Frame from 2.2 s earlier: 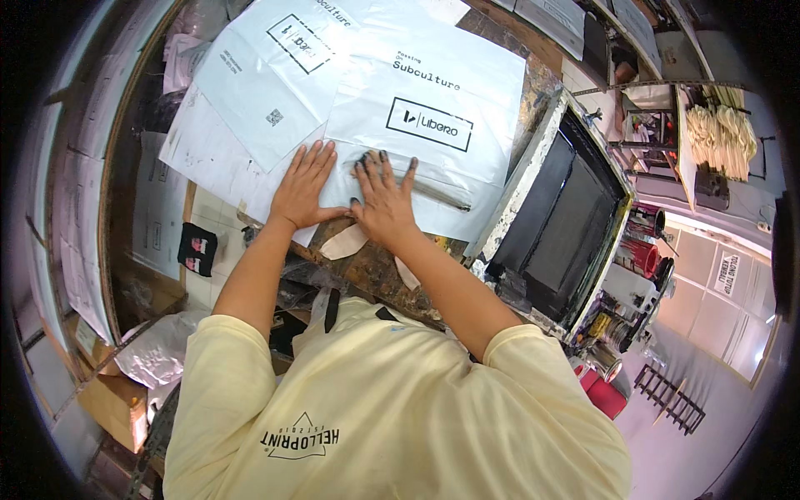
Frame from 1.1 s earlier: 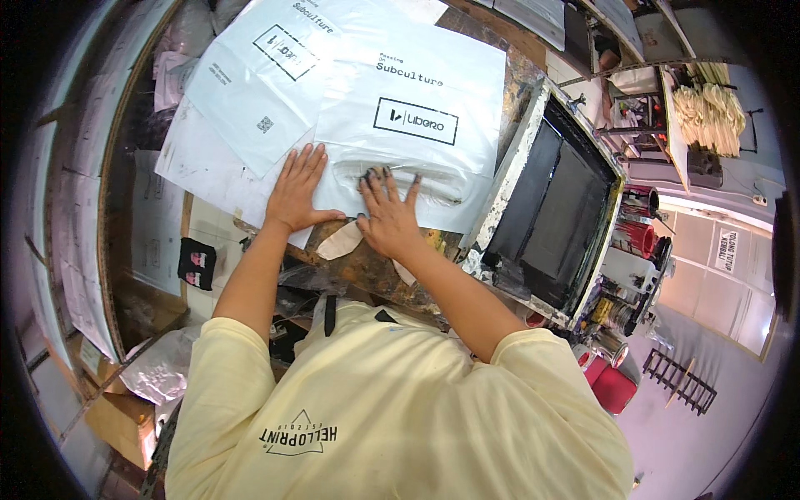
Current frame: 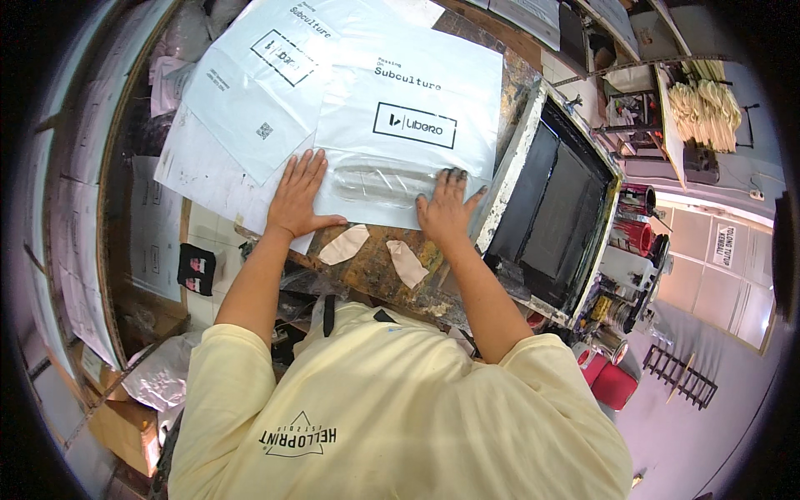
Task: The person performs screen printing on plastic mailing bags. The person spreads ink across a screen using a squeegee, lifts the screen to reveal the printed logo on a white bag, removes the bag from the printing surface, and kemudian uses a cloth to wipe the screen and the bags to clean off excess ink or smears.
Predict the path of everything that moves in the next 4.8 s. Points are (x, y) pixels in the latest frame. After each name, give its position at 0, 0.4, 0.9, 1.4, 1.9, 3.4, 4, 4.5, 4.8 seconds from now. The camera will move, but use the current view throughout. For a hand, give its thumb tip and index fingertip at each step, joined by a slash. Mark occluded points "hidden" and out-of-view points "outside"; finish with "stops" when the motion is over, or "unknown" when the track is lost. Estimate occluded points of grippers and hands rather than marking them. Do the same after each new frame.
small beige cloth: (406, 262) (406, 262) (406, 262) (406, 262) (406, 262) (395, 251) (339, 197) (413, 192) (395, 202)
right hand: (419, 199)/(445, 172) (341, 200)/(346, 162) (406, 205)/(422, 173) (374, 225)/(392, 188) (415, 216)/(408, 192) (406, 259)/(397, 242) (331, 226)/(331, 193) (378, 213)/(411, 191) (369, 236)/(394, 202)

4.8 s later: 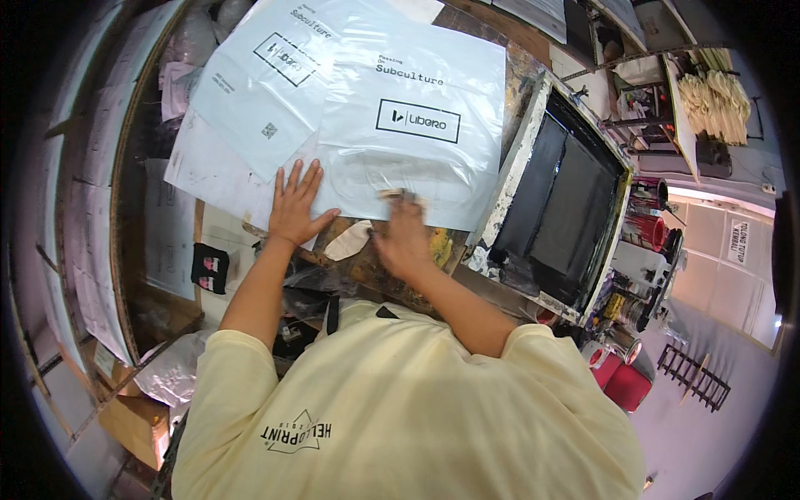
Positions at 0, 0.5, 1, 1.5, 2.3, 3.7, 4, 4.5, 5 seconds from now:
small beige cloth: (400, 197) (383, 200) (346, 176) (368, 153) (371, 153) (442, 158) (351, 174) (451, 165) (469, 178)
right hand: (376, 232)/(401, 198) (366, 238)/(384, 201) (329, 213)/(341, 175) (343, 189)/(366, 156) (351, 187)/(372, 153) (403, 173)/(435, 155) (337, 215)/(339, 179) (405, 180)/(444, 164) (426, 185)/(465, 176)

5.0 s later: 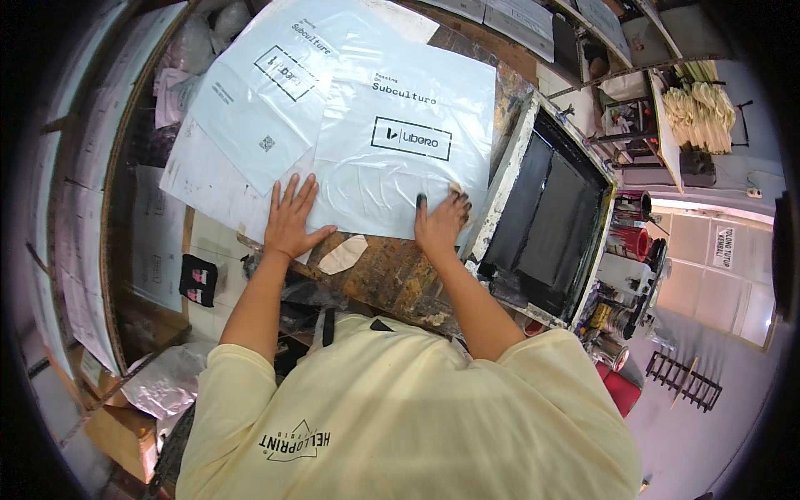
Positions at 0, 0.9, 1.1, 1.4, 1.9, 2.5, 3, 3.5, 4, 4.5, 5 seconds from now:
small beige cloth: (459, 195) (374, 164) (436, 169) (382, 162) (442, 222) (363, 218) (370, 197) (475, 172) (352, 160) (341, 172) (357, 174)
right hand: (417, 202)/(454, 192) (351, 194)/(377, 163) (398, 186)/(434, 168) (350, 191)/(378, 162) (389, 236)/(424, 215) (348, 255)/(368, 216) (348, 236)/(372, 199) (435, 176)/(472, 176) (333, 194)/(346, 160) (325, 216)/(328, 180) (340, 210)/(356, 172)

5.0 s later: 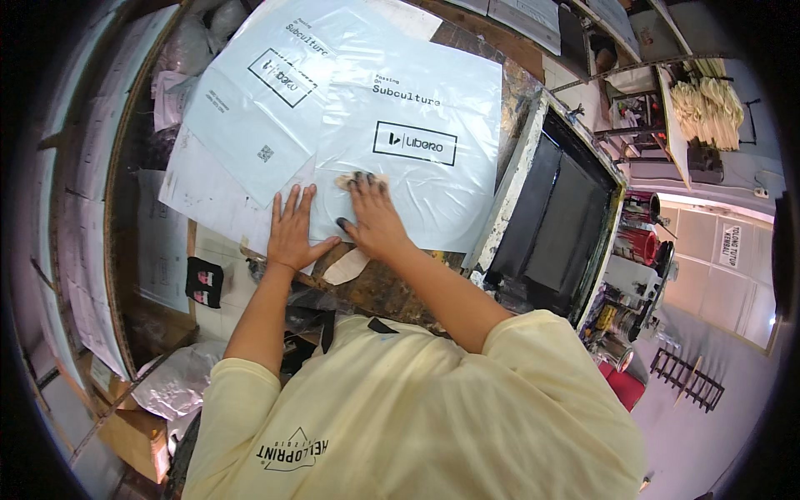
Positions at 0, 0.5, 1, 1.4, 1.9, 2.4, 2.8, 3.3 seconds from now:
small beige cloth: (360, 181) (479, 188) (388, 186) (410, 226) (401, 275) (392, 293) (428, 328) (429, 341)
left hand: (338, 238)/(310, 187) (339, 237)/(312, 185) (338, 237)/(311, 185) (343, 234)/(314, 183) (322, 266)/(296, 239) (385, 302)/(398, 286) (416, 323)/(424, 303) (431, 339)/(433, 332)
right hand: (344, 219)/(358, 179) (439, 196)/(479, 191) (353, 218)/(377, 184) (419, 251)/(408, 226) (409, 269)/(399, 255) (407, 297)/(393, 278) (442, 350)/(419, 337) (448, 355)/(421, 349)

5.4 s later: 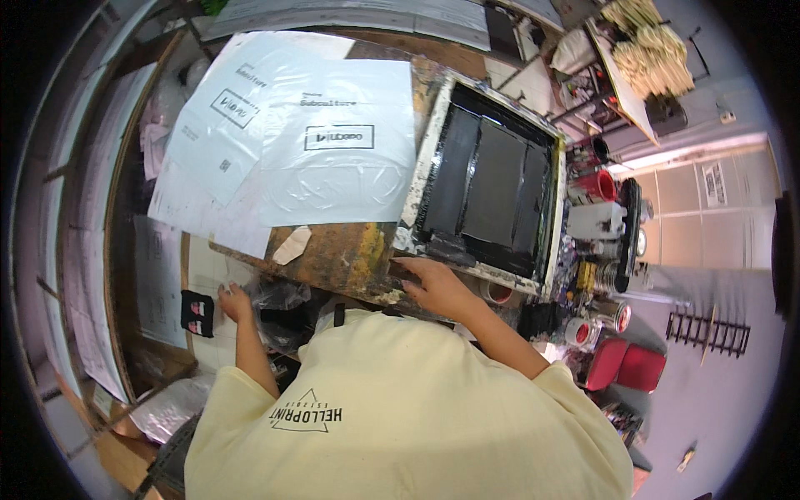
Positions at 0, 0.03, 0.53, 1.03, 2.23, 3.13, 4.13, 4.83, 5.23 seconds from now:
small beige cloth: (291, 245) (291, 245) (292, 243) (298, 243) (409, 261) (625, 226) (616, 202) stops
left hand: (229, 283)/(221, 285) (229, 281)/(220, 284) (279, 248)/(265, 236) (290, 254)/(284, 253) (397, 258)/(389, 239) (426, 271)/(421, 251) (325, 305)/(324, 305) (329, 306)/(327, 309) (325, 310)/(323, 314)
right hand: (404, 286)/(399, 261) (411, 287)/(407, 263) (453, 298)/(451, 279) (480, 305)/(480, 287) (410, 289)/(415, 234) (630, 229)/(632, 224) (614, 209)/(620, 201) (601, 215)/(621, 202) (599, 215)/(622, 203)

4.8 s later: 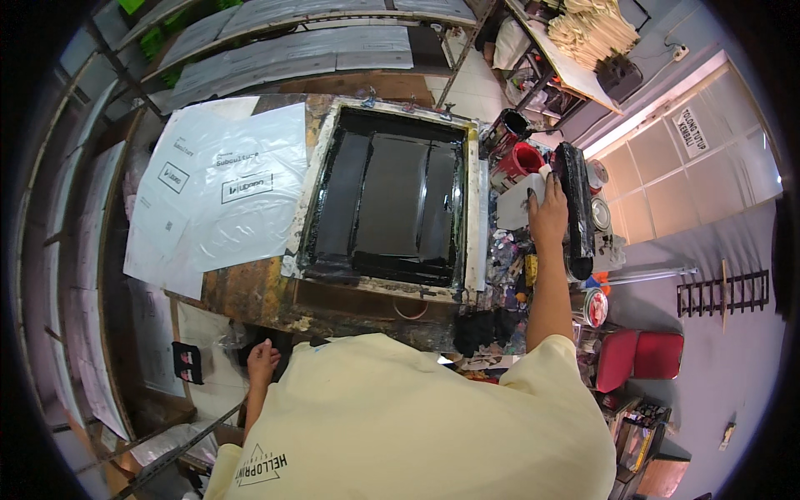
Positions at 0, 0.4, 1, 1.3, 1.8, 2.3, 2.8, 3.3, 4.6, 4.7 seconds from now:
small beige cloth: (546, 172) (546, 172) hidden hidden hidden (558, 170) (248, 259) (221, 259) (219, 261) (251, 246)
white plastic jerry can: (519, 203) (519, 203) (547, 192) (544, 194) (525, 204) stops
left hand: (266, 339)/(270, 343) (266, 343)/(268, 348) (267, 354)/(269, 362) (269, 353)/(269, 359) (270, 349)/(272, 352) (238, 317)/(239, 316) (228, 289)/(210, 268) (229, 295)/(214, 272) unknown
right hand: (531, 195)/(552, 172) (530, 196)/(552, 173) (567, 217)/(563, 212) (574, 222)/(568, 215) (534, 200)/(554, 180) (555, 169)/(563, 166) (254, 254)/(254, 255) (229, 284)/(220, 262) (222, 299)/(220, 269) (243, 281)/(250, 249)

